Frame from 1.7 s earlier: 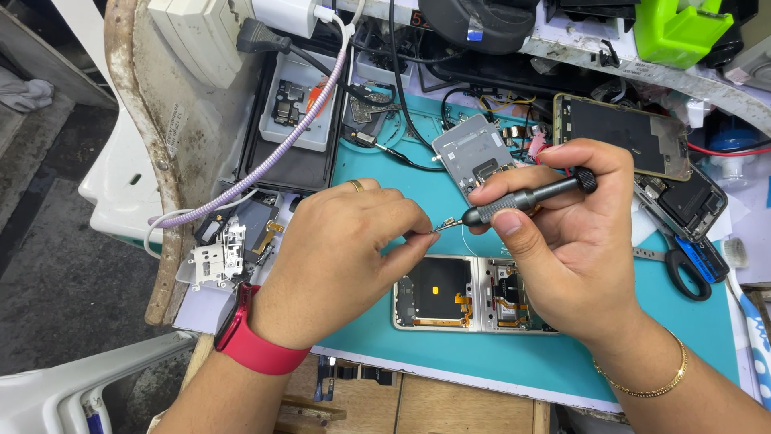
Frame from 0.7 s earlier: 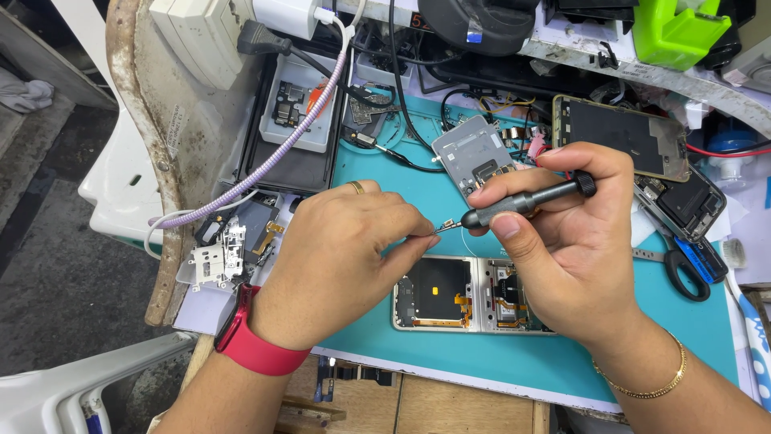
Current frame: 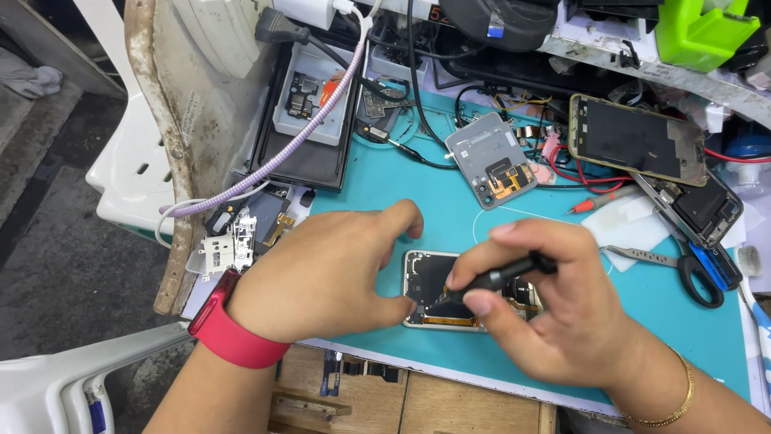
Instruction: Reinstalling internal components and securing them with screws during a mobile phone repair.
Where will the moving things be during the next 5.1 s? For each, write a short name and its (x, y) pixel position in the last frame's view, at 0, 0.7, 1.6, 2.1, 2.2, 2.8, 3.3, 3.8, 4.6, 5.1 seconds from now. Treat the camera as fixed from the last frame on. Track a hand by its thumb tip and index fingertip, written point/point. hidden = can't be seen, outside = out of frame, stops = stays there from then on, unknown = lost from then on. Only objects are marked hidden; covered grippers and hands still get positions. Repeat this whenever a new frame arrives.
dark gray precision screwdriver: (494, 280) (459, 301) (427, 319) (466, 275) (473, 266) (517, 216) (527, 208) (543, 200) (529, 208) (538, 198)
left hand: (406, 310)/(408, 243) (400, 309)/(405, 245) (410, 309)/(407, 248) (408, 310)/(408, 248) (404, 309)/(407, 247) (403, 309)/(411, 306) (397, 306)/(398, 317) (401, 191)/(397, 200) (454, 224)/(459, 202) (452, 223)/(462, 208)
right hand: (480, 296)/(502, 243) (443, 321)/(451, 278) (446, 335)/(424, 314) (449, 331)/(420, 324) (440, 326)/(420, 332) (501, 231)/(530, 178) (510, 221)/(540, 167) (524, 212)/(571, 161) (518, 223)/(549, 167) (534, 206)/(560, 156)

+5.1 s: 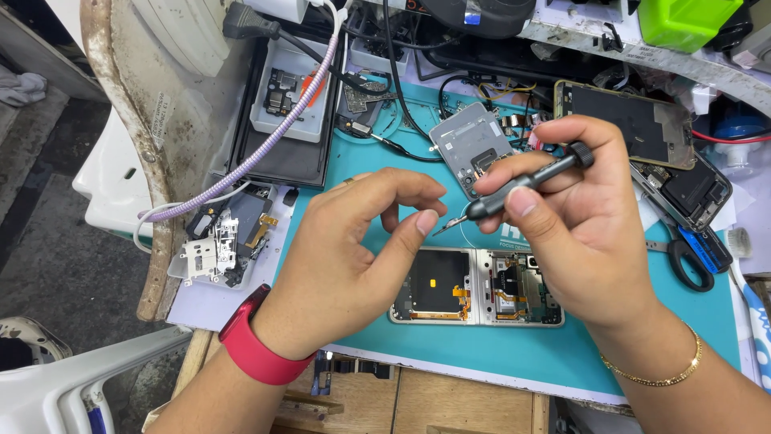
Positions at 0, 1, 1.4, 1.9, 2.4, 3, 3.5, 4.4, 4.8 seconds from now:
dark gray precision screwdriver: (519, 188) (535, 177) (539, 176) (533, 186) (532, 187) (472, 245) (450, 255) (428, 270) (421, 268)
left hand: (432, 216)/(441, 201) (413, 210)/(388, 231) (437, 221)/(423, 223) (442, 224)/(422, 229) (440, 222)/(420, 228) (390, 270)/(385, 248) stops
right hand: (515, 196)/(541, 143) (535, 183)/(568, 128) (539, 181)/(574, 131) (523, 194)/(564, 145) (519, 195)/(562, 145) (466, 258)/(486, 202) (449, 268)/(458, 214) (413, 287)/(408, 242) (423, 277)/(412, 243)

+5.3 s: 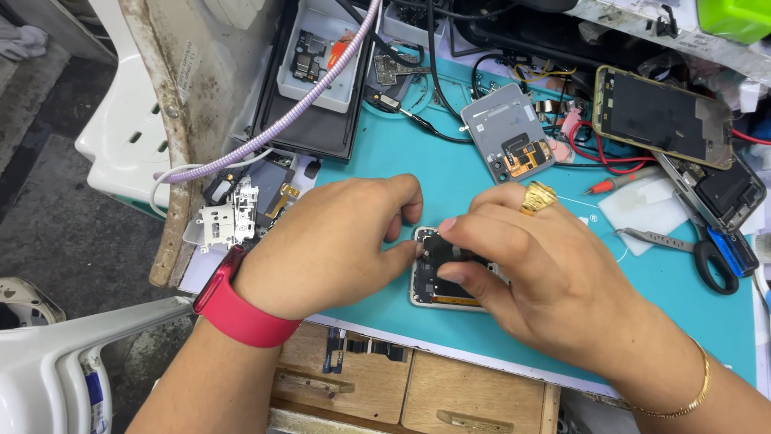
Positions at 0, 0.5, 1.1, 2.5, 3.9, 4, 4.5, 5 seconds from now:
dark gray precision screwdriver: (464, 254) (445, 254) (560, 142) (575, 156) (596, 139) (598, 139) (503, 165) (494, 161)
gray phone cover with orange flex cable: (507, 134) (507, 134) (507, 134) (515, 136) (560, 108) (556, 105) (533, 100) (533, 100)
plain gray square back panel: hidden hidden hidden (483, 144) (469, 134) (469, 134) (464, 140) (467, 147)
left hand: (409, 248)/(406, 225) (415, 246)/(408, 225) (412, 186)/(415, 183) (448, 122)/(445, 138) (417, 151)/(434, 148) (430, 141)/(436, 143) (441, 148)/(443, 111) (445, 154)/(451, 117)
right hand: (447, 268)/(451, 228) (436, 268)/(449, 237) (529, 161)/(581, 157) (510, 185)/(560, 181) (552, 163)/(601, 135) (559, 158)/(602, 130) (510, 176)/(485, 144) (491, 172)/(500, 157)

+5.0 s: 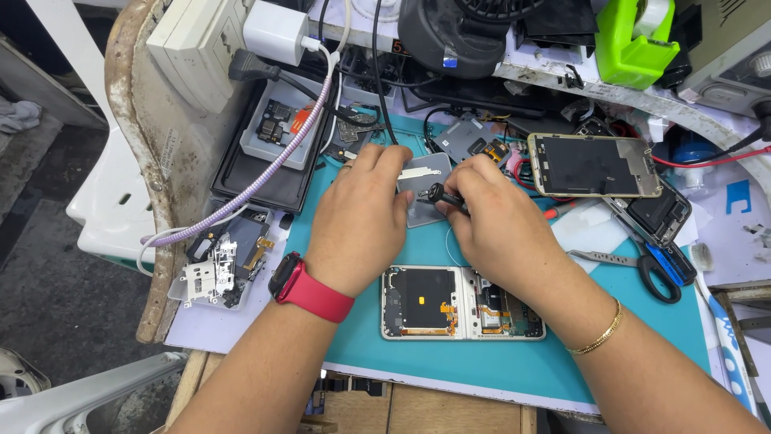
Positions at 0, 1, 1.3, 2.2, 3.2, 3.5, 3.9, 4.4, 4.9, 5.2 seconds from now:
dark gray precision screwdriver: (449, 199) (511, 214) (494, 231) (477, 291) (469, 283) (467, 282) (500, 231) (524, 203) (512, 212) (511, 209)
small metal bracket: (423, 195) (462, 233) (459, 251) (452, 316) (454, 313) (455, 319) (456, 321) hidden hidden hidden
left hand: (405, 197)/(406, 164) (448, 227)/(446, 245) (456, 242)/(447, 259) (423, 269)/(434, 256) (402, 320)/(390, 330) (424, 356)/(419, 353) (426, 353)/(444, 341) (462, 271)/(453, 249) (450, 260)/(453, 255) (443, 251)/(447, 249)
right hand: (448, 208)/(454, 195) (480, 233)/(478, 232) (467, 256)/(466, 245) (464, 313)/(473, 315) (466, 307)/(466, 309) (460, 303)/(463, 303) (478, 240)/(492, 257) (540, 179)/(532, 177) (516, 182)/(526, 169) (497, 214)/(521, 165)

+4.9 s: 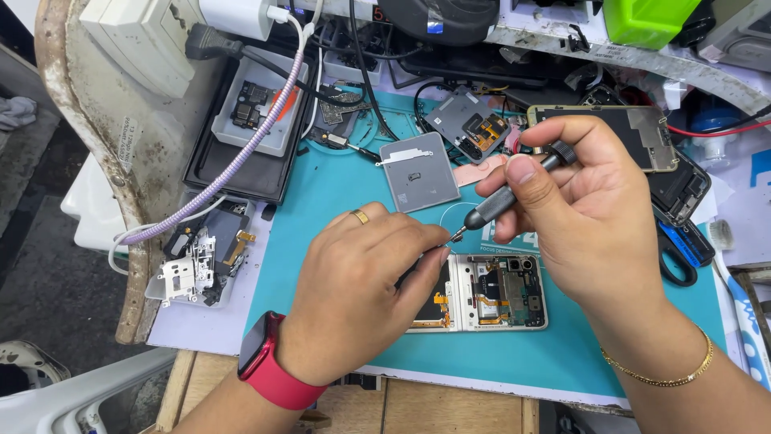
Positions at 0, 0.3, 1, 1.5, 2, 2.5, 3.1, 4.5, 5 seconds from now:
dark gray precision screwdriver: (508, 194) (506, 191) (506, 192) (515, 188) (512, 188) (522, 182) (518, 185) (472, 281) (477, 273)
left hand: (441, 249)/(444, 244) (433, 240)/(438, 237) (436, 238)/(440, 236) (435, 237)/(438, 232) (436, 235)/(431, 238) (428, 230)/(425, 241) (425, 228)/(420, 243) (415, 344)/(411, 361) (414, 340)/(416, 354)
right hand: (511, 160)/(524, 145) (491, 197)/(517, 140) (485, 194)/(509, 140) (496, 183)/(521, 133) (494, 186)/(516, 136) (505, 177)/(533, 127) (500, 182)/(528, 134) (470, 293)/(451, 280) (463, 287)/(464, 251)

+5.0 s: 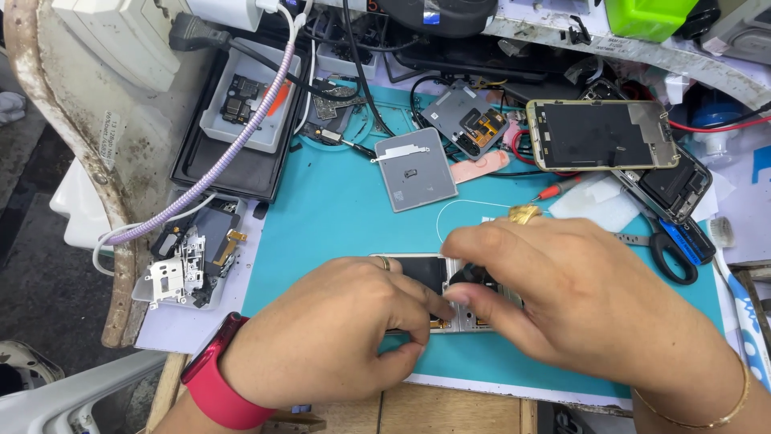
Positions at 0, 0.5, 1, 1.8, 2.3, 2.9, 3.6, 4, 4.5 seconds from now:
dark gray precision screwdriver: (472, 277) (473, 275) (472, 277) (468, 279) (545, 223) (526, 236) (539, 231) (497, 294) (475, 323)
left hand: (408, 346)/(410, 360) (407, 347)/(413, 360) (408, 346)/(414, 360) (424, 308)/(425, 316) (431, 261)/(427, 257) (430, 260)/(425, 258) (422, 252)/(415, 246) (442, 297)/(424, 299) (432, 278)/(421, 284)
right hand: (458, 291)/(459, 254) (459, 287)/(457, 250) (457, 294)/(456, 255) (457, 295)/(450, 259) (542, 227)/(585, 191) (525, 242)/(562, 209) (532, 231)/(573, 202) (470, 307)/(465, 298) (460, 328)/(455, 322)

